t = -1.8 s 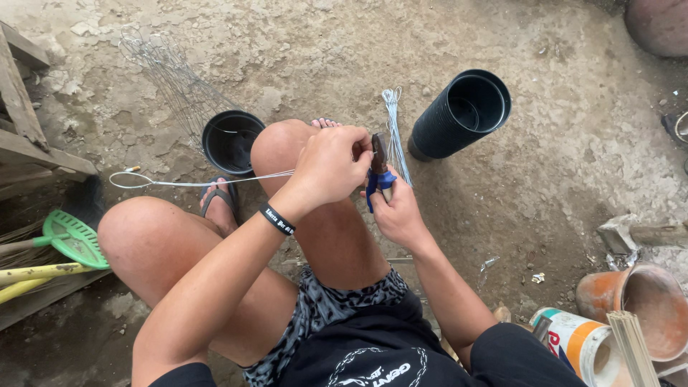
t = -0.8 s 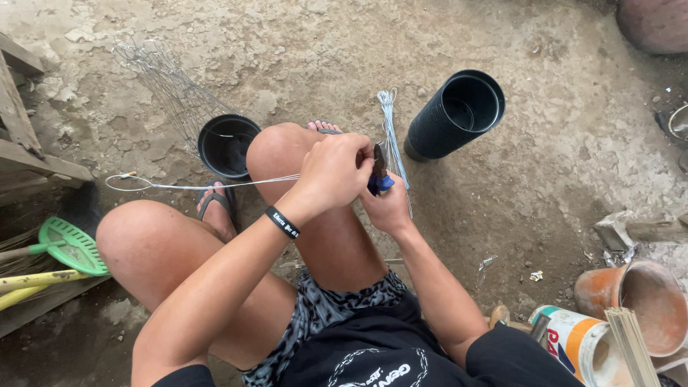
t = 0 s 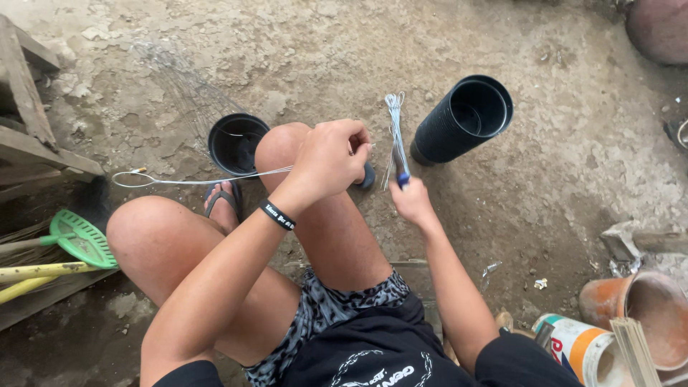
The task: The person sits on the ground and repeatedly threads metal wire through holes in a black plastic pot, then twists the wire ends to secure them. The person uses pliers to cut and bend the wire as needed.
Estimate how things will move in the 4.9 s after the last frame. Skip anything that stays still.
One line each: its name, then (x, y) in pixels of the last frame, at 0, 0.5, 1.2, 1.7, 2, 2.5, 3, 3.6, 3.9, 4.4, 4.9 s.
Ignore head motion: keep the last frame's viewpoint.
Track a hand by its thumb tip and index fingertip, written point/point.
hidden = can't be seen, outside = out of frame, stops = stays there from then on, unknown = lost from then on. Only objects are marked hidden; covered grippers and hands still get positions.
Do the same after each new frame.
blue-handled pliers: (401, 174) (394, 239) hidden hidden hidden hidden hidden hidden hidden hidden hidden
three-strand wire hanger: (256, 174) (242, 160) (240, 152) (249, 141) (253, 140) (263, 172) (229, 161) (238, 152) (237, 152) (235, 165) (239, 170)
left hand: (368, 146)/(364, 148) (368, 145)/(366, 143) (353, 126)/(351, 122) (349, 123)/(346, 119) (353, 131)/(352, 125) (354, 159)/(348, 170) (352, 132)/(347, 128) (344, 124)/(339, 118) (341, 119)/(337, 116) (328, 110)/(326, 108) (319, 106)/(320, 101)
right hand: (390, 185)/(395, 194) (390, 170)/(389, 168) (365, 120)/(366, 116) (371, 113)/(378, 111) (374, 122)/(377, 119) (379, 152)/(381, 155) (369, 135)/(372, 117) (353, 124)/(353, 116) (351, 118)/(352, 112) (340, 111)/(344, 106) (330, 107)/(335, 107)

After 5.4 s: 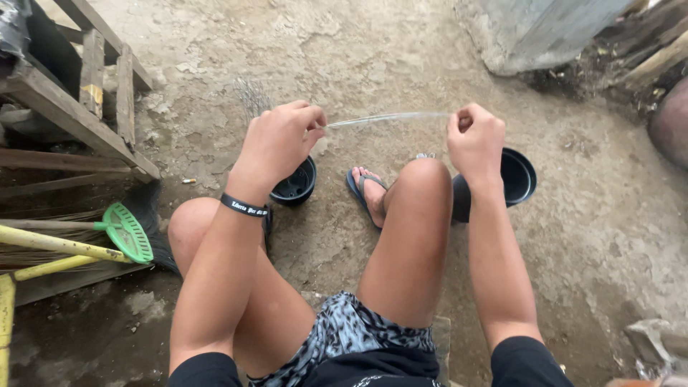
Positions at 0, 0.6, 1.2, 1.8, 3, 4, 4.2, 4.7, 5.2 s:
three-strand wire hanger: (360, 120) (329, 105) (347, 135) (344, 143) (349, 133) stops
left hand: (323, 132)/(320, 124) (304, 104)/(302, 95) (339, 115)/(330, 83) (348, 117)/(345, 114) (340, 113)/(338, 113) (341, 115)/(334, 111) (335, 112)/(328, 108) (344, 106)/(338, 105) (345, 110)/(337, 109)
right hand: (452, 114)/(453, 118) (377, 122)/(386, 107) (348, 128)/(347, 124) (347, 136)/(346, 133) (360, 125)/(362, 127) (353, 132)/(353, 129) (355, 128)/(355, 129) (357, 125)/(356, 124) (361, 123)/(361, 123)

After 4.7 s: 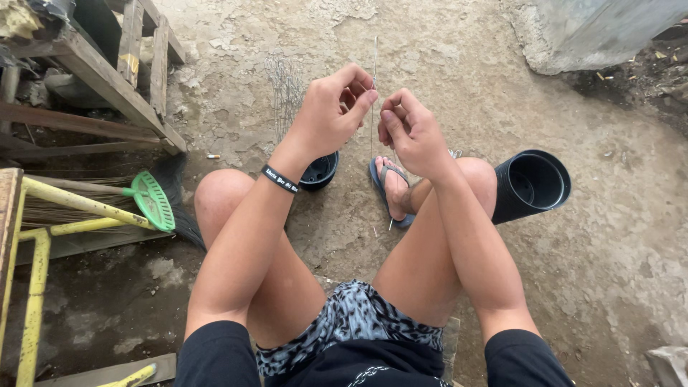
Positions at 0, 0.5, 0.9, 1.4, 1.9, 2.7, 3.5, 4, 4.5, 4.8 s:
three-strand wire hanger: (373, 118) (372, 118) (369, 116) (391, 106) (409, 112) (453, 113) (452, 117) (436, 109) (411, 99) (404, 101)
left hand: (374, 93)/(368, 91) (374, 97)/(366, 96) (377, 91)/(370, 91) (389, 104)/(395, 86) (384, 112)/(386, 98) (346, 136)/(353, 139) (316, 140)/(320, 138) (283, 119)/(285, 112) (277, 151)/(283, 141) (272, 155)/(281, 142)
right hand: (385, 114)/(384, 113) (389, 112)/(390, 112) (387, 115)/(387, 112) (395, 100)/(395, 93) (424, 84)/(424, 92) (531, 69)/(522, 80) (496, 82)/(489, 94) (469, 84)/(466, 96) (464, 76)/(462, 92) (455, 76)/(456, 91)

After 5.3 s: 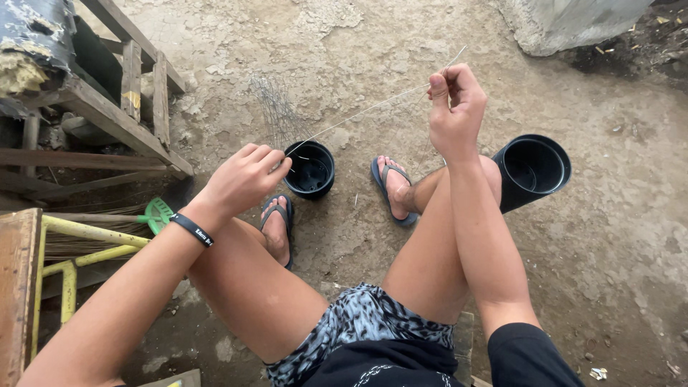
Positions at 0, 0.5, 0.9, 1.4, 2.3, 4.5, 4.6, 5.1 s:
three-strand wire hanger: (382, 104) (379, 115) (350, 112) (332, 121) (336, 117) (350, 55) (351, 62) (367, 75)
black plastic pot: (532, 167) (532, 167) (532, 167) (529, 168) (534, 167) (357, 184) stops
left hand: (273, 178)/(284, 164) (310, 160)/(301, 128) (349, 120)/(351, 99) (331, 98)/(332, 93) (342, 97)/(340, 93) unknown
right hand: (432, 74)/(436, 84) (399, 90)/(405, 97) (348, 115)/(354, 104) (496, 171)/(509, 169) (512, 176)/(511, 187) (449, 159)/(439, 157) (462, 175)/(451, 174) (460, 174)/(451, 171)

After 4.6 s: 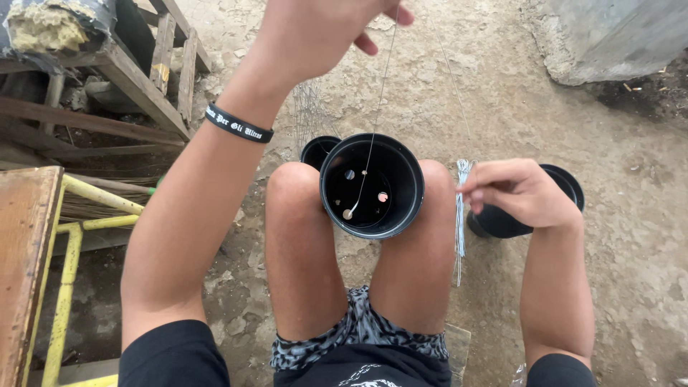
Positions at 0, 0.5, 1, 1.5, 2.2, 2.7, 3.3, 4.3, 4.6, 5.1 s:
three-strand wire hanger: (387, 65) (397, 81) (397, 75) (392, 68) (368, 70) (355, 72) (357, 73) (344, 74) (350, 80) (333, 82)
left hand: outside (311, 162)/(317, 137) (304, 158)/(308, 137) (291, 151)/(293, 149) (281, 191)/(285, 182) (294, 208)/(295, 201) stops
right hand: (478, 193)/(467, 190) (475, 192)/(467, 187) (474, 191)/(464, 186) (466, 180)/(458, 177) (419, 140)/(414, 134) (410, 138)/(402, 132) (411, 142)/(404, 132) (397, 162)/(406, 155) (400, 158)/(410, 158) (387, 181)/(397, 156)

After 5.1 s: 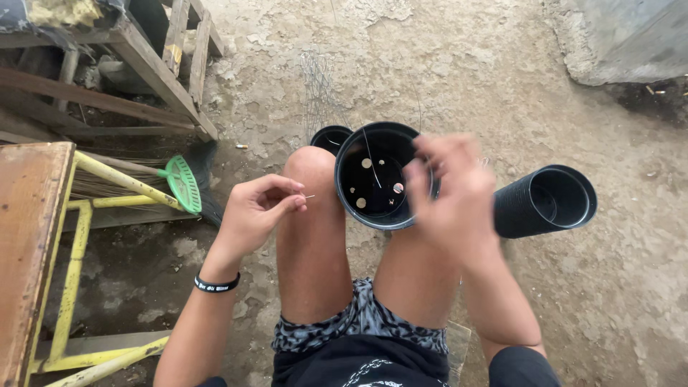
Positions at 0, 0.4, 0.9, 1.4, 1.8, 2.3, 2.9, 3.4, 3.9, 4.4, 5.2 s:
three-strand wire hanger: (346, 70) (371, 65) (363, 85) (358, 91) (368, 95) (361, 84) (370, 79) (376, 83) (369, 89) (382, 93) (379, 87)
left hand: (298, 199)/(300, 190) (311, 183)/(310, 172) (353, 176)/(349, 164) (348, 174)/(344, 164) (356, 188)/(351, 173) (356, 205)/(353, 195) (353, 196)/(349, 187) (359, 200)/(360, 196) (366, 203)/(365, 195) (370, 203)/(368, 196) (367, 203)/(370, 203)
right hand: (396, 174)/(409, 148) (352, 195)/(352, 179) (387, 190)/(384, 173) (379, 190)/(375, 174) (376, 199)/(371, 187) (385, 210)/(378, 199) (383, 210)/(375, 200) (388, 209)/(380, 200) (371, 186)/(370, 180) (377, 177)/(376, 176) (371, 171)/(370, 174)

